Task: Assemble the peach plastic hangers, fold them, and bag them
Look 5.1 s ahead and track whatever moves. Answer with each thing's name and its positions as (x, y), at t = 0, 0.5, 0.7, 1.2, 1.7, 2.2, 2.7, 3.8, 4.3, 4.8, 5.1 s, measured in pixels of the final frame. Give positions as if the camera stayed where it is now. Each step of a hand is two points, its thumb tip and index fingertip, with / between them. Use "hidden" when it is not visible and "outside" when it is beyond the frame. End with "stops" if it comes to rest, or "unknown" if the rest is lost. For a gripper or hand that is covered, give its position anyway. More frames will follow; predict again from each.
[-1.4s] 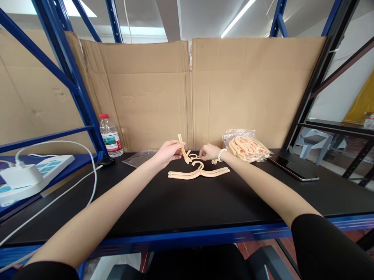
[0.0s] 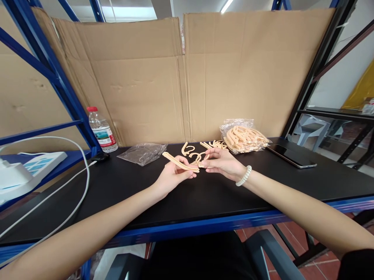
peach plastic hanger hook: (206, 158) (211, 153) (212, 154) (212, 155) (210, 154) (209, 154) (208, 156) (208, 155) (199, 156) (195, 155) (196, 155)
left hand: (197, 172)/(187, 167) (196, 170)/(189, 169) (197, 171)/(188, 168) (197, 172)/(191, 169) (197, 173)/(193, 170) (197, 174)/(194, 171) (197, 175)/(197, 174) (196, 171)/(191, 168) (199, 172)/(191, 169) (195, 169)/(187, 167) (195, 169)/(187, 167)
right hand: (201, 163)/(207, 154) (200, 169)/(205, 164) (202, 169)/(209, 165) (201, 171)/(201, 166) (200, 170)/(198, 168) (201, 171)/(198, 169) (201, 173)/(202, 170) (198, 169)/(198, 167) (199, 156)/(198, 162) (212, 154)/(208, 153) (209, 147)/(206, 150)

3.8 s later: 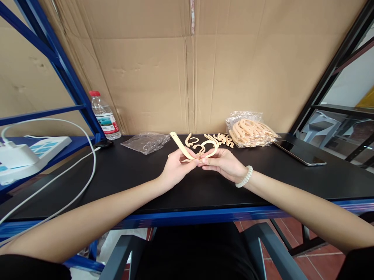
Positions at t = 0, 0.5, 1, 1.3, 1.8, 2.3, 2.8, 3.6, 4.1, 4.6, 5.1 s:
peach plastic hanger arm: (182, 149) (185, 147) (181, 148) (181, 149) (179, 147) (178, 148) (179, 148) (176, 149) (172, 147) (182, 148) (188, 162)
peach plastic hanger hook: (214, 146) (204, 146) (200, 146) (201, 146) (200, 144) (202, 147) (200, 149) (200, 147) (191, 136) (204, 135) (208, 146)
peach plastic hanger arm: hidden hidden (208, 138) (210, 137) (212, 138) (215, 142) (210, 144) (207, 139) (218, 149) (218, 152) (220, 162)
left hand: (201, 162)/(195, 158) (203, 163)/(195, 160) (200, 160)/(191, 157) (200, 160)/(191, 157) (199, 159)/(191, 157) (201, 163)/(190, 160) (202, 166)/(190, 161) (200, 162)/(188, 161) (193, 153)/(184, 152) (182, 148)/(173, 139) (186, 164)/(179, 161)
right hand: (202, 160)/(203, 158) (205, 147)/(203, 153) (216, 146)/(211, 145) (213, 140)/(210, 143) (219, 134)/(221, 133) (206, 158)/(206, 153) (206, 161)/(203, 154) (200, 163)/(203, 158) (216, 157)/(216, 153) (227, 156)/(229, 153) (227, 162)/(231, 159)

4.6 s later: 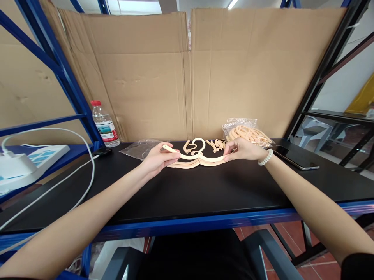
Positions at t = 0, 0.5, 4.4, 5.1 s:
peach plastic hanger arm: (180, 155) (186, 168) (189, 163) (182, 165)
peach plastic hanger hook: (201, 142) (205, 153) (198, 150) (198, 150)
peach plastic hanger arm: (215, 159) (218, 168) (213, 162) (213, 162)
left hand: (180, 155)/(172, 146) (184, 171)/(177, 167) (184, 171)/(189, 170) (181, 146)/(183, 145)

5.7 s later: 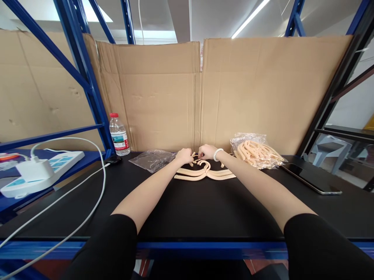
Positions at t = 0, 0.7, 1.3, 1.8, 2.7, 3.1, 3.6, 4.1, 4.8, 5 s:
peach plastic hanger arm: (192, 159) (195, 151) (190, 166) (191, 167) (190, 173) (192, 175) (193, 178) (191, 175) (193, 177) (193, 178)
peach plastic hanger hook: (199, 157) (218, 148) (217, 160) (217, 160) (220, 163) (218, 164) stops
left hand: (193, 161)/(192, 156) (199, 151)/(199, 153) (201, 166)/(194, 167) (202, 174)/(199, 171) (208, 183)/(199, 179) (208, 186)/(202, 182) stops
right hand: (202, 158)/(199, 159) (219, 146)/(217, 145) (214, 162)/(218, 155) (215, 163)/(217, 166) (211, 178)/(211, 178) (212, 178)/(209, 179) (209, 180)/(211, 181) (210, 176)/(210, 177) (210, 176)/(211, 179) (211, 178)/(212, 180)

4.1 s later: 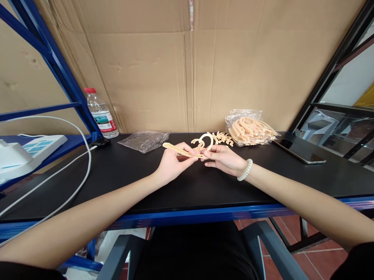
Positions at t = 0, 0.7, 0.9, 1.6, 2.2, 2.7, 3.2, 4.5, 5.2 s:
peach plastic hanger hook: (210, 139) (209, 139) (208, 139) (210, 139) (200, 142) (196, 143) (199, 143) (198, 144) (192, 150)
peach plastic hanger arm: (213, 135) (213, 135) (213, 135) (213, 135) (213, 135) (213, 137) (214, 142) (203, 135) (208, 140)
left hand: (200, 159)/(194, 157) (200, 161)/(196, 160) (200, 161)/(197, 159) (200, 157)/(192, 153) (200, 158)/(188, 153) (198, 157)/(188, 152) (201, 160)/(196, 155) (202, 160)/(198, 157) (202, 164)/(199, 162)
right hand: (203, 152)/(203, 154) (203, 152)/(204, 155) (203, 153)/(205, 156) (201, 153)/(204, 155) (213, 131)/(210, 136) (215, 141)/(213, 143) (216, 139)/(215, 136) (206, 152)/(206, 152) (202, 163)/(203, 158)

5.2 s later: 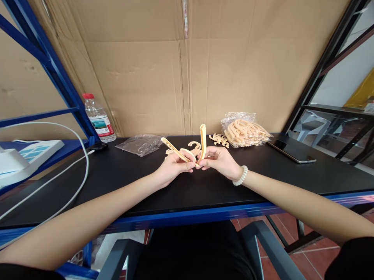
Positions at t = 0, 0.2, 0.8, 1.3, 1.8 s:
peach plastic hanger arm: (176, 151) (176, 151) (176, 145) (176, 152) (183, 163)
peach plastic hanger hook: (188, 152) (188, 152) (191, 142) (196, 138) (202, 146)
peach plastic hanger arm: (203, 143) (202, 144) (209, 142) (211, 153) (213, 161)
left hand: (199, 166)/(196, 164) (198, 164)/(193, 162) (194, 157)/(190, 155) (180, 151)/(176, 149) (181, 164)/(181, 165)
right hand: (198, 165)/(200, 160) (195, 166)/(200, 161) (198, 154)/(201, 149) (214, 157)/(217, 152) (217, 163)/(220, 158)

